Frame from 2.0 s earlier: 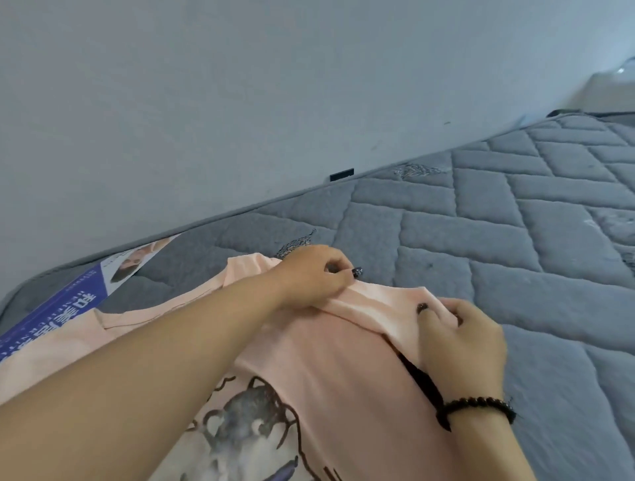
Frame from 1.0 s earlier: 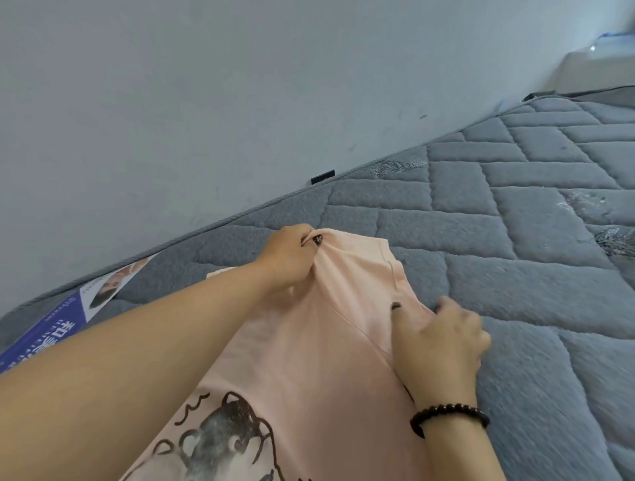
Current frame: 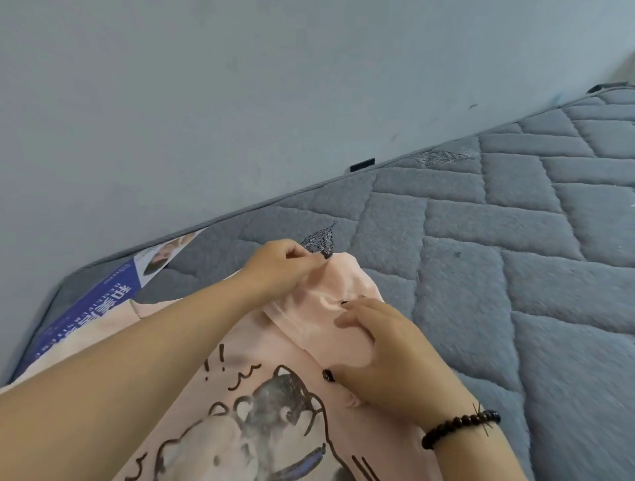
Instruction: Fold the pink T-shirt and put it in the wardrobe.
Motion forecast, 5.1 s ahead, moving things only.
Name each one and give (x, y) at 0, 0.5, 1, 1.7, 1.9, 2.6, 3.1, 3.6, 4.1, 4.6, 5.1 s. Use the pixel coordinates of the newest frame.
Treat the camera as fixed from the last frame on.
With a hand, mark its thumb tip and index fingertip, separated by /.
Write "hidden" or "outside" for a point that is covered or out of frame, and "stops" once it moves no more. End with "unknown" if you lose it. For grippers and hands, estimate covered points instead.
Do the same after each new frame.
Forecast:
pink T-shirt: (273, 397) (275, 393) (273, 398) (253, 417) (228, 420) (194, 453) (228, 425) (233, 454) outside hidden hidden
left hand: (324, 257)/(313, 269) (331, 258)/(330, 252) (320, 268)/(318, 263) (286, 280)/(291, 258) (152, 325)/(154, 289) (99, 380)/(88, 339) (111, 345)/(107, 344) (129, 367)/(113, 354) outside unknown
right hand: (326, 361)/(328, 319) (341, 344)/(321, 348) (354, 352)/(355, 357) (310, 342)/(332, 288) (289, 343)/(292, 292) (184, 418)/(213, 327) (269, 273)/(268, 242) (292, 303)/(282, 295) (313, 406)/(318, 340) unknown

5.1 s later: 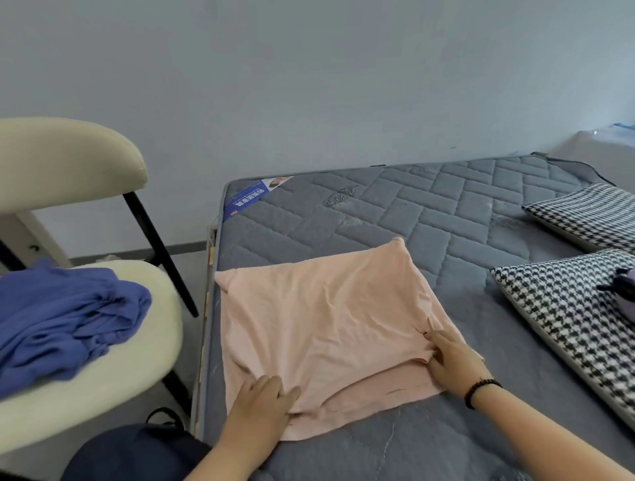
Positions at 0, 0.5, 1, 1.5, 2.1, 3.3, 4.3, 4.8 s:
pink T-shirt: (332, 332) (337, 344) (326, 347) (311, 349) (326, 348) (330, 347) stops
left hand: (280, 450)/(297, 407) (302, 427)/(299, 427) (230, 351)/(217, 353) (227, 364)/(224, 372) (233, 371)/(228, 390) (377, 420)/(388, 388) (426, 404)/(434, 384) (421, 412)/(434, 395)
right hand: (431, 355)/(422, 346) (452, 392)/(441, 385) (260, 286)/(257, 286) (217, 288)/(221, 282) (250, 304)/(252, 285) (463, 343)/(472, 348) (404, 263)/(411, 266) unknown

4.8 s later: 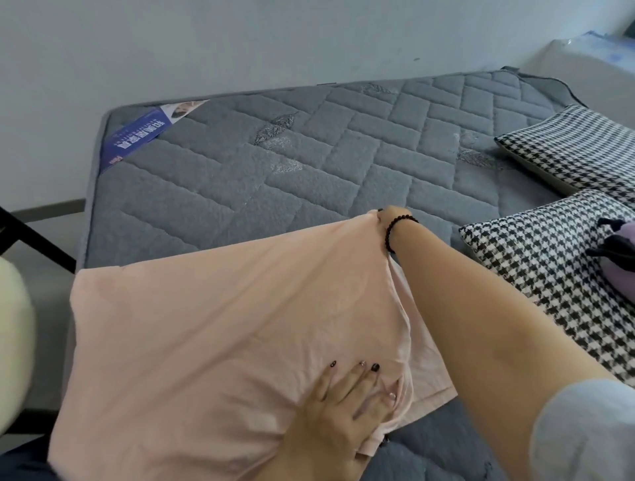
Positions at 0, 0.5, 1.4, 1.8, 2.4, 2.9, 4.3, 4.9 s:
pink T-shirt: (253, 347) (250, 348) (257, 344) (276, 330) (274, 324) (275, 324) (284, 328) (266, 336)
left hand: (370, 430)/(387, 404) (382, 447)/(385, 400) (299, 314)/(294, 279) (260, 245)/(270, 238) (256, 241)/(261, 241) (256, 241)/(260, 243) (459, 391)/(444, 351) (442, 342)/(456, 335)

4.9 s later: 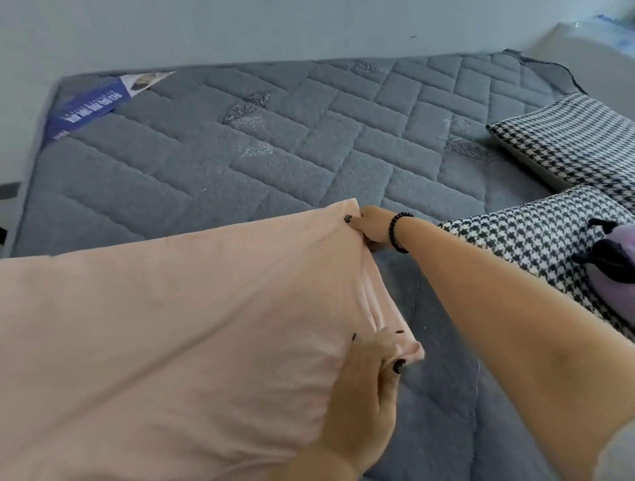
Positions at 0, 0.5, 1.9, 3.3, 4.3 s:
pink T-shirt: (208, 342) (146, 368) (97, 407) (47, 442) (42, 338)
left hand: (400, 357)/(417, 349) (184, 385)/(200, 366) (67, 446)/(44, 402) outside outside
right hand: (347, 216)/(349, 233) (292, 172)/(293, 184) (15, 345)/(22, 302) (193, 468)/(184, 470) (150, 261)/(175, 281)

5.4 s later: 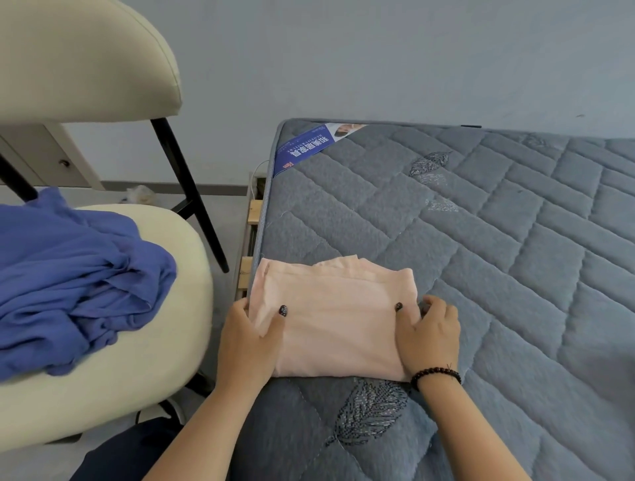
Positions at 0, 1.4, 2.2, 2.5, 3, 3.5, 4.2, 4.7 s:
pink T-shirt: (335, 319) hidden outside hidden hidden hidden hidden hidden
left hand: (281, 307)/(255, 299) outside outside unknown
right hand: (401, 305)/(422, 299) (181, 400)/(178, 372) outside outside unknown

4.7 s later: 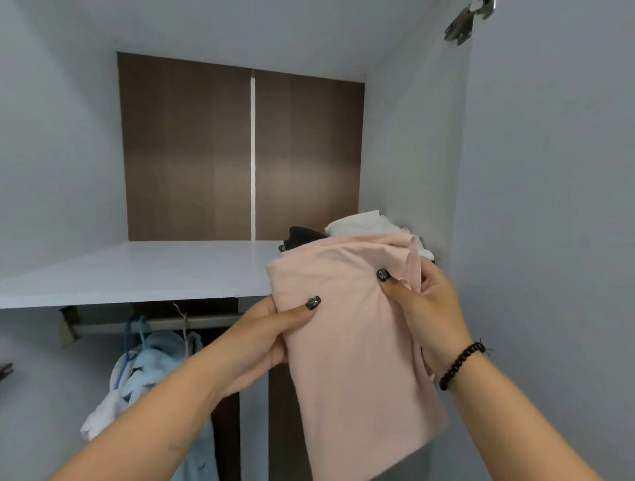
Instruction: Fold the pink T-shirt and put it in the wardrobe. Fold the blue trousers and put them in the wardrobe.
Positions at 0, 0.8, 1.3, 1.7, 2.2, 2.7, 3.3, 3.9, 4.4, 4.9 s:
pink T-shirt: (355, 347) (372, 227) (365, 231) (363, 227) (350, 226) (346, 228) hidden hidden hidden hidden
left hand: (318, 304)/(326, 292) (351, 209)/(350, 214) (352, 227)/(337, 212) (352, 235)/(332, 214) (346, 253)/(351, 246) (402, 295)/(413, 284) unknown
right hand: (381, 277)/(383, 267) (374, 192)/(379, 195) (373, 225)/(368, 219) (375, 240)/(378, 249) (381, 241)/(381, 255) (462, 294)/(446, 283) unknown

